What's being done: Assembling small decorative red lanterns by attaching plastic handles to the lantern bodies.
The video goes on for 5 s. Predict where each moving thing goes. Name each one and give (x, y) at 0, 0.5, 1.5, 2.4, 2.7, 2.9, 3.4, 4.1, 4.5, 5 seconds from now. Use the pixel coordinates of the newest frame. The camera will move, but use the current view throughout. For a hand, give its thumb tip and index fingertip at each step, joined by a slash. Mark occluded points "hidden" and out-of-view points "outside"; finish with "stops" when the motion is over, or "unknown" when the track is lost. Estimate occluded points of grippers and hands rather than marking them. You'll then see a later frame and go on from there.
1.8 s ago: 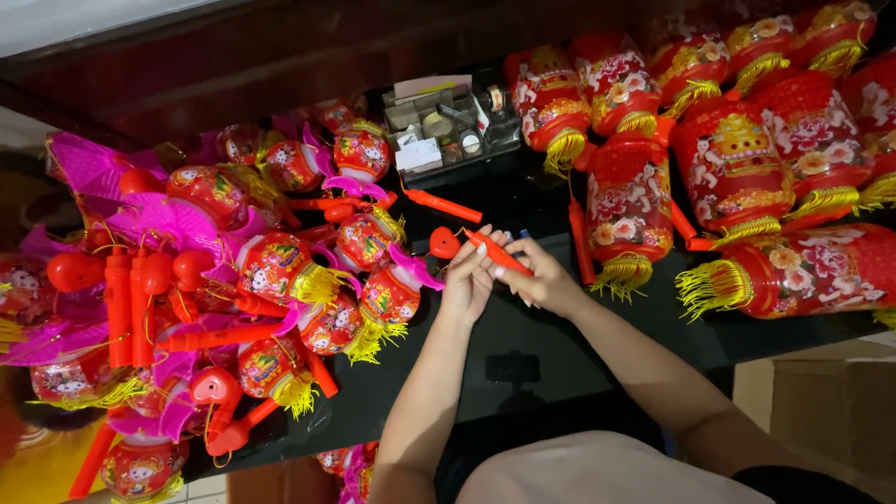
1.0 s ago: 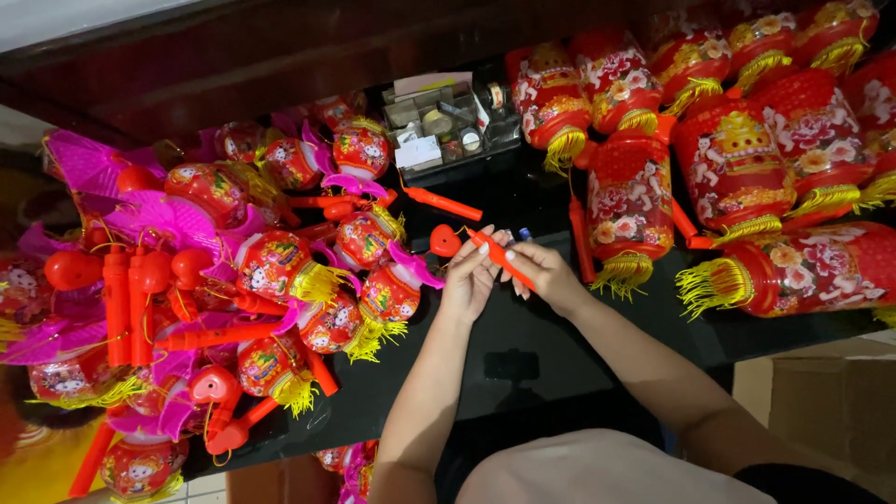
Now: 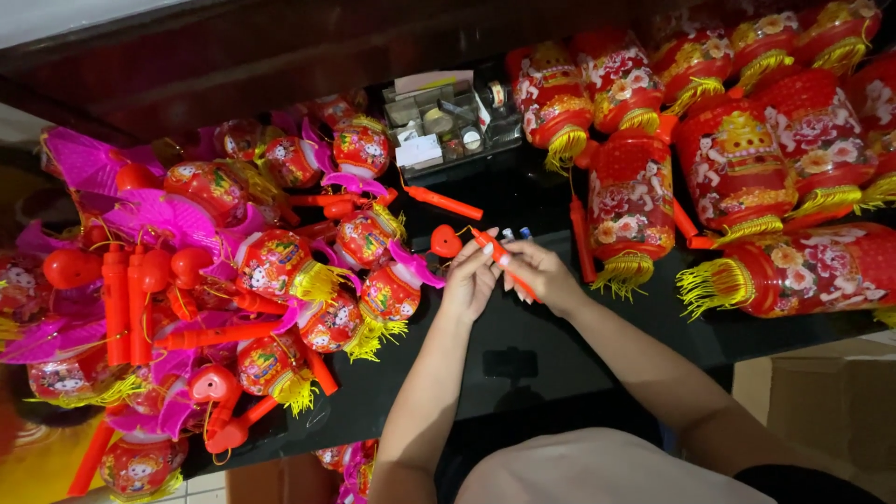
small round red lantern with pink top: (391, 293) (391, 293) (409, 293) outside (348, 503) (308, 490) (327, 478) stops
red plastic lantern handle: (504, 265) (501, 259) (517, 273) (354, 449) (342, 481) hidden hidden hidden hidden hidden
small round red lantern with pink top: (335, 111) (335, 111) (335, 111) (335, 111) (335, 111) (335, 111) (335, 111) (335, 111) (335, 111) (394, 158)
red plastic lantern handle: (444, 203) (444, 203) (444, 203) (444, 203) (444, 203) (444, 203) (444, 203) (432, 191) (425, 185) (459, 148)
small round red lantern with pink top: (365, 237) (365, 237) (365, 237) (365, 237) (365, 237) (365, 237) (364, 239) (389, 241) stops
left hand: (493, 249)/(496, 230) (494, 252)/(493, 237) (525, 320)/(525, 285) outside/(319, 477) outside (326, 488)/outside (373, 271)/(365, 241) (359, 264)/(352, 235) (419, 270)/(353, 234) (423, 247)/(348, 232)
right hand: (504, 260)/(500, 250) (494, 276)/(500, 247) (524, 270)/(510, 270) (329, 445)/(331, 423) (349, 485)/(343, 480) (353, 498)/(341, 492) (392, 258)/(353, 218) (407, 245)/(391, 203) (440, 199)/(438, 183) (470, 172)/(468, 132)

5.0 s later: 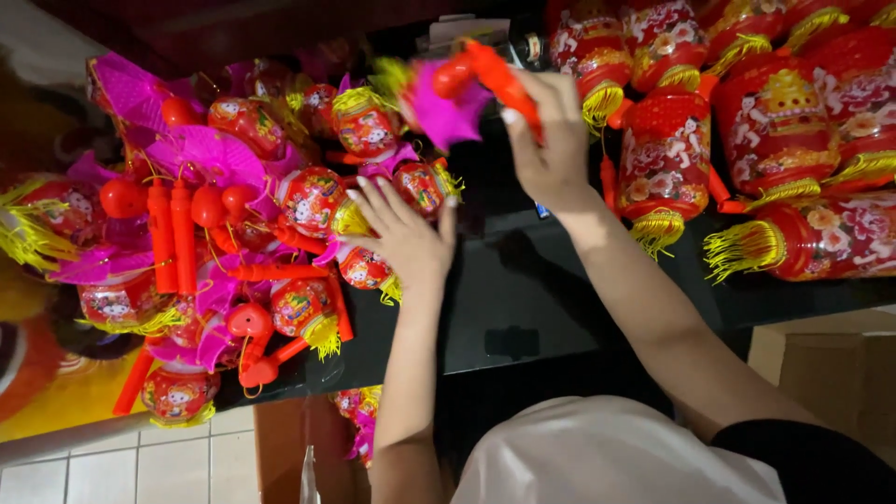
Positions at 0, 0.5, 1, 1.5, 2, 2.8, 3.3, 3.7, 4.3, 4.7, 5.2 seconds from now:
small round red lantern with pink top: (431, 98) (540, 268) (480, 241) (493, 245) (487, 235) (486, 230) (482, 227) (484, 225) (504, 228) (508, 229) (499, 229)
red plastic lantern handle: (504, 84) (590, 152) (557, 187) (542, 209) (539, 210) (537, 222) (533, 218) (532, 223) (548, 197) (548, 196) (553, 201)
left hand: (452, 198)/(378, 179) (516, 267)/(540, 224) (431, 212)/(513, 193) (461, 201)/(514, 208) (458, 202)/(501, 206) (458, 198)/(487, 201) (453, 193)/(487, 196) (450, 199)/(488, 199) (481, 212)/(514, 212) (482, 220)/(510, 214) (474, 224)/(506, 208)
right hand: (514, 109)/(514, 68) (603, 150)/(587, 132) (571, 166)/(530, 170) (548, 201)/(526, 203) (541, 196)/(522, 193) (540, 196)/(522, 185) (535, 196)/(516, 183) (534, 209)/(518, 184) (553, 183)/(532, 202) (550, 186)/(537, 198) (551, 188)/(534, 186)

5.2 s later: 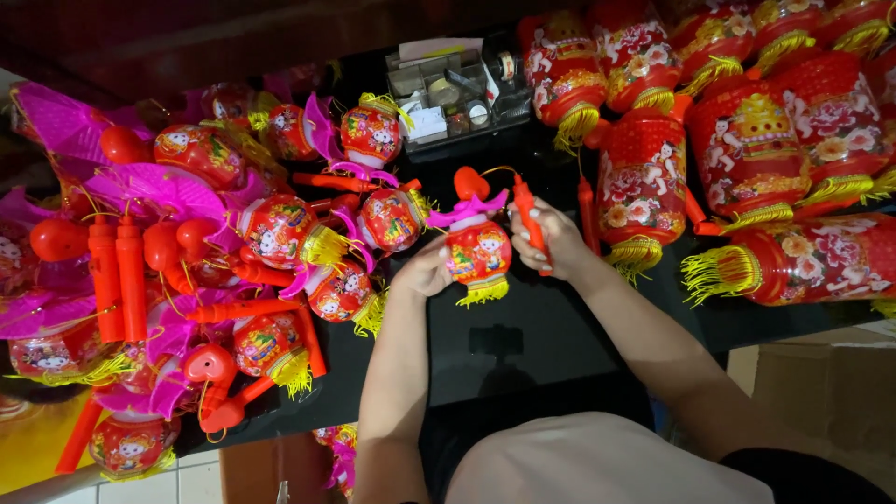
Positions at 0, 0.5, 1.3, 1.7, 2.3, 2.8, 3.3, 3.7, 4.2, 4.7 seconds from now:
small round red lantern with pink top: (477, 252) (465, 241) (482, 270) (486, 270) (488, 269) (491, 268) (506, 283) (482, 295) (406, 319) (396, 314)
red plastic lantern handle: (532, 224) (532, 226) (529, 244) (524, 249) (524, 247) (538, 252) (555, 277) (565, 260) (526, 255) (530, 247)
left hand: (451, 248)/(484, 229) (438, 245)/(461, 219) (456, 290)/(481, 220) (455, 259)/(484, 224) (466, 280)/(483, 226) (495, 310)/(485, 243) (506, 324)/(512, 310) (500, 321)/(468, 271) (436, 309)/(411, 296) (520, 235)/(523, 213)
right hand: (530, 210)/(513, 207) (527, 208)/(512, 207) (524, 216)/(509, 228) (520, 223)/(506, 222) (521, 228)/(508, 216) (537, 255)/(530, 241) (573, 315)/(561, 300) (559, 258)/(548, 240) (519, 247)/(512, 236) (537, 246)/(522, 224)

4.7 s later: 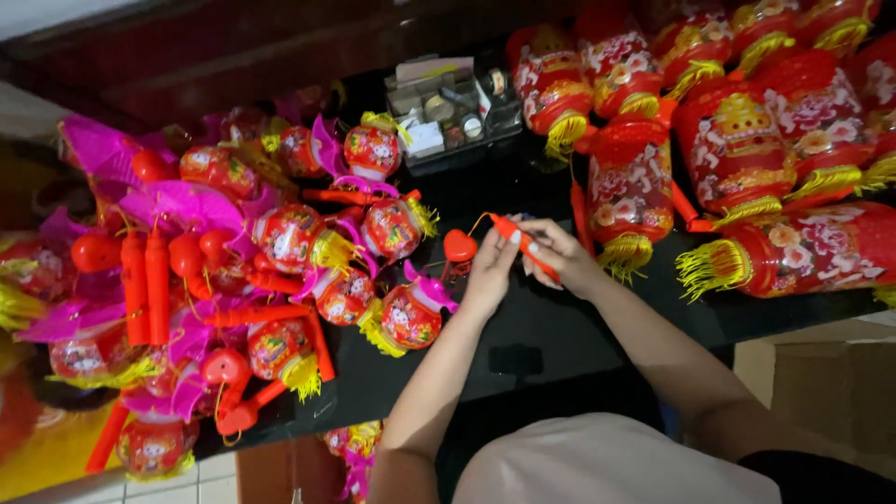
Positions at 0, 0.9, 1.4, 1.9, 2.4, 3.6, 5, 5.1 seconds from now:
red plastic lantern handle: (525, 248) (508, 240) (508, 239) (505, 237) (506, 237) (502, 236) (502, 238) (493, 245)
left hand: (514, 236)/(516, 215) (475, 227)/(486, 218) (476, 226)/(486, 218) (474, 223)/(484, 217) (474, 223)/(483, 217) (469, 220)/(479, 217) (483, 231)/(470, 237) (475, 228)/(467, 235)
right hand: (531, 246)/(517, 226) (528, 246)/(536, 260) (532, 248)/(537, 249) (525, 248)/(530, 241) (528, 242)/(529, 246) (522, 244)/(524, 235) (519, 254)/(519, 248) (537, 239)/(522, 233)

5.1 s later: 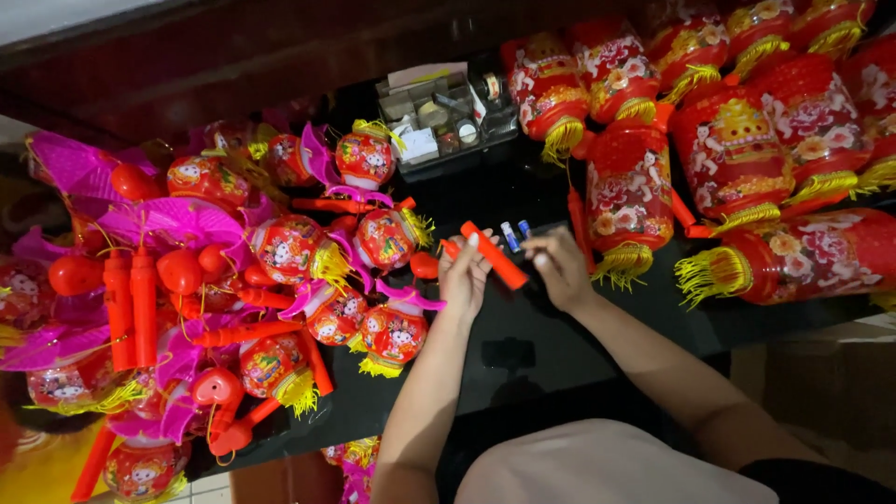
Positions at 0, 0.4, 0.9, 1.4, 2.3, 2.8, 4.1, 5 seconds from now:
red plastic lantern handle: (494, 256) (479, 261) (478, 262) (480, 263) (488, 264) (499, 278) stops
left hand: (475, 239)/(467, 247) (471, 235)/(467, 244) (475, 235)/(469, 245) (478, 236)/(473, 245) (490, 239)/(482, 246) (515, 260)/(493, 259) stops
right hand: (540, 252)/(524, 244) (498, 247)/(503, 205) (506, 233)/(515, 222) (510, 226)/(515, 219) (517, 224)/(521, 215) (534, 209)/(537, 211) (512, 240)/(509, 245) (527, 218)/(543, 202)

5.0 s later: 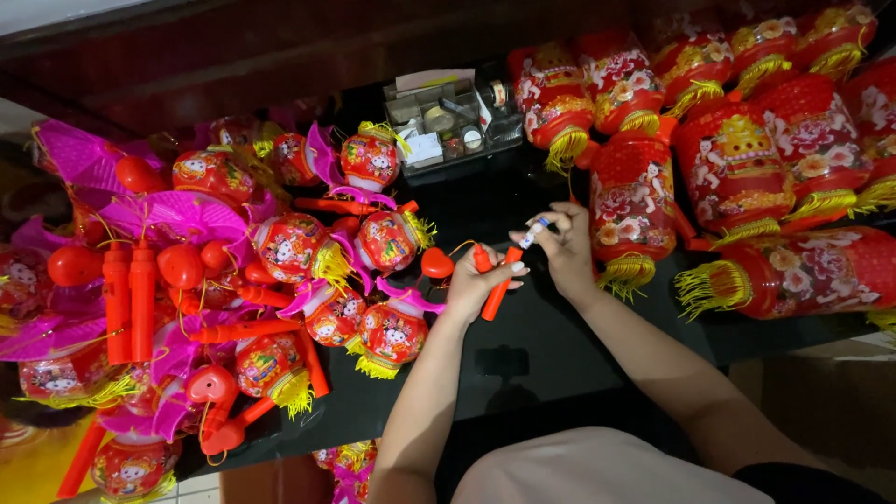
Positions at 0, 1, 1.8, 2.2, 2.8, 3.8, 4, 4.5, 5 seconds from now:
red plastic lantern handle: (501, 283) (499, 284) (498, 256) (500, 259) (498, 254) (501, 248) (502, 256) (508, 260) (513, 265)
left hand: (521, 267)/(496, 264) (521, 269)/(496, 265) (499, 248)/(479, 259) (458, 228)/(469, 227) (478, 242)/(482, 228) (490, 245)/(485, 222) (489, 245)/(484, 225) (490, 245)/(487, 223) (495, 251)/(502, 229)
right hand: (529, 225)/(545, 210) (530, 232)/(521, 212) (491, 277)/(502, 220) (494, 270)/(488, 244) (502, 263)/(495, 245) (504, 267)/(510, 251) (510, 253)/(500, 249) (514, 250)/(494, 258) (516, 250)/(497, 257)

